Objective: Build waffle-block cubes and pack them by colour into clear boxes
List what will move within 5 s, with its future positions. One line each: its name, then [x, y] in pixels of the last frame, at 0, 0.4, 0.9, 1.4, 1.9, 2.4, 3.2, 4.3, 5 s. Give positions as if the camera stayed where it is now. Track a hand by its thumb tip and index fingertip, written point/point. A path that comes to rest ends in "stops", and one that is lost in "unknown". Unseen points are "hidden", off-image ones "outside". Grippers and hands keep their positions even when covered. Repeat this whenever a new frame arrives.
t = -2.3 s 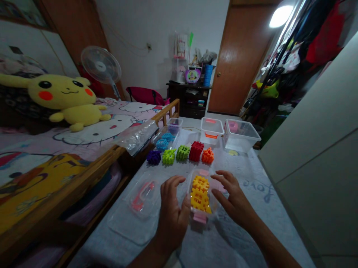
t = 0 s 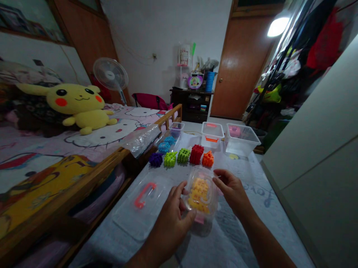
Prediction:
left hand: [193, 210]/[188, 184] [191, 210]/[190, 188] [188, 196]/[189, 190] [197, 229]/[202, 205] [196, 216]/[204, 208] [198, 216]/[202, 209] [192, 196]/[189, 192] [190, 196]/[186, 188] [189, 181]/[187, 186]
right hand: [213, 177]/[213, 174] [212, 178]/[210, 176] [211, 179]/[209, 174] [210, 177]/[206, 172] [209, 178]/[205, 172] [208, 177]/[203, 173] [216, 182]/[213, 180] [205, 183]/[199, 178] [225, 176]/[222, 175]

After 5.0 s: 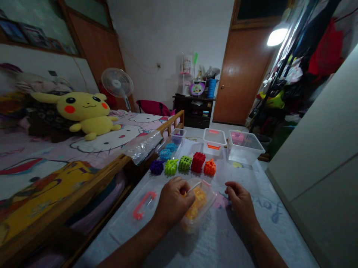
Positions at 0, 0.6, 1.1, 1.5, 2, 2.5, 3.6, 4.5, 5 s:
small clear box with pink latches and yellow blocks: [196, 207] [185, 136] [192, 142] stops
small clear lid with pale handle: [197, 201] [186, 129] [192, 136] [192, 140] stops
left hand: [189, 192]/[188, 198] [187, 125]/[184, 127] [192, 134]/[189, 133] [193, 140]/[190, 142] [192, 141]/[189, 139] [193, 137]/[191, 140] [194, 140]/[191, 138] [211, 235]/[213, 232] unknown
right hand: [227, 186]/[225, 185] [226, 189]/[222, 189] [225, 189]/[221, 190] [225, 189]/[221, 190] [225, 190]/[221, 190] [225, 190]/[221, 190] [225, 190]/[220, 190] [225, 162]/[221, 161] [216, 145]/[217, 142]

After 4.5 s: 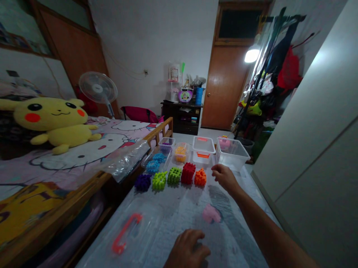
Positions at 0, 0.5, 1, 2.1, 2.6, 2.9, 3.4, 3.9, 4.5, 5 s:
clear box with orange latches: [204, 150] [203, 149] [207, 138] [209, 235] [196, 245] [197, 243] [198, 242] [198, 233] [198, 235] [198, 243]
orange waffle-block cube: [200, 178] [200, 178] [200, 178] [200, 178] [200, 178] [200, 178] [200, 178] [200, 178] [201, 177] [210, 173]
right hand: [215, 172]/[211, 171] [205, 154]/[206, 150] [212, 151]/[209, 151] [241, 231]/[241, 242] unknown

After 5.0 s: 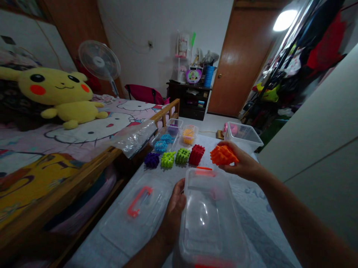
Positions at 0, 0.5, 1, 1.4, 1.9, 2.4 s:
orange waffle-block cube: [223, 156] [198, 200] [196, 199] [194, 201] [197, 200] [202, 199]
right hand: [221, 167]/[218, 147] [205, 213]/[194, 196] [194, 208]/[192, 193] [191, 217]/[189, 196] [200, 202]/[193, 192] [206, 208]/[198, 188]

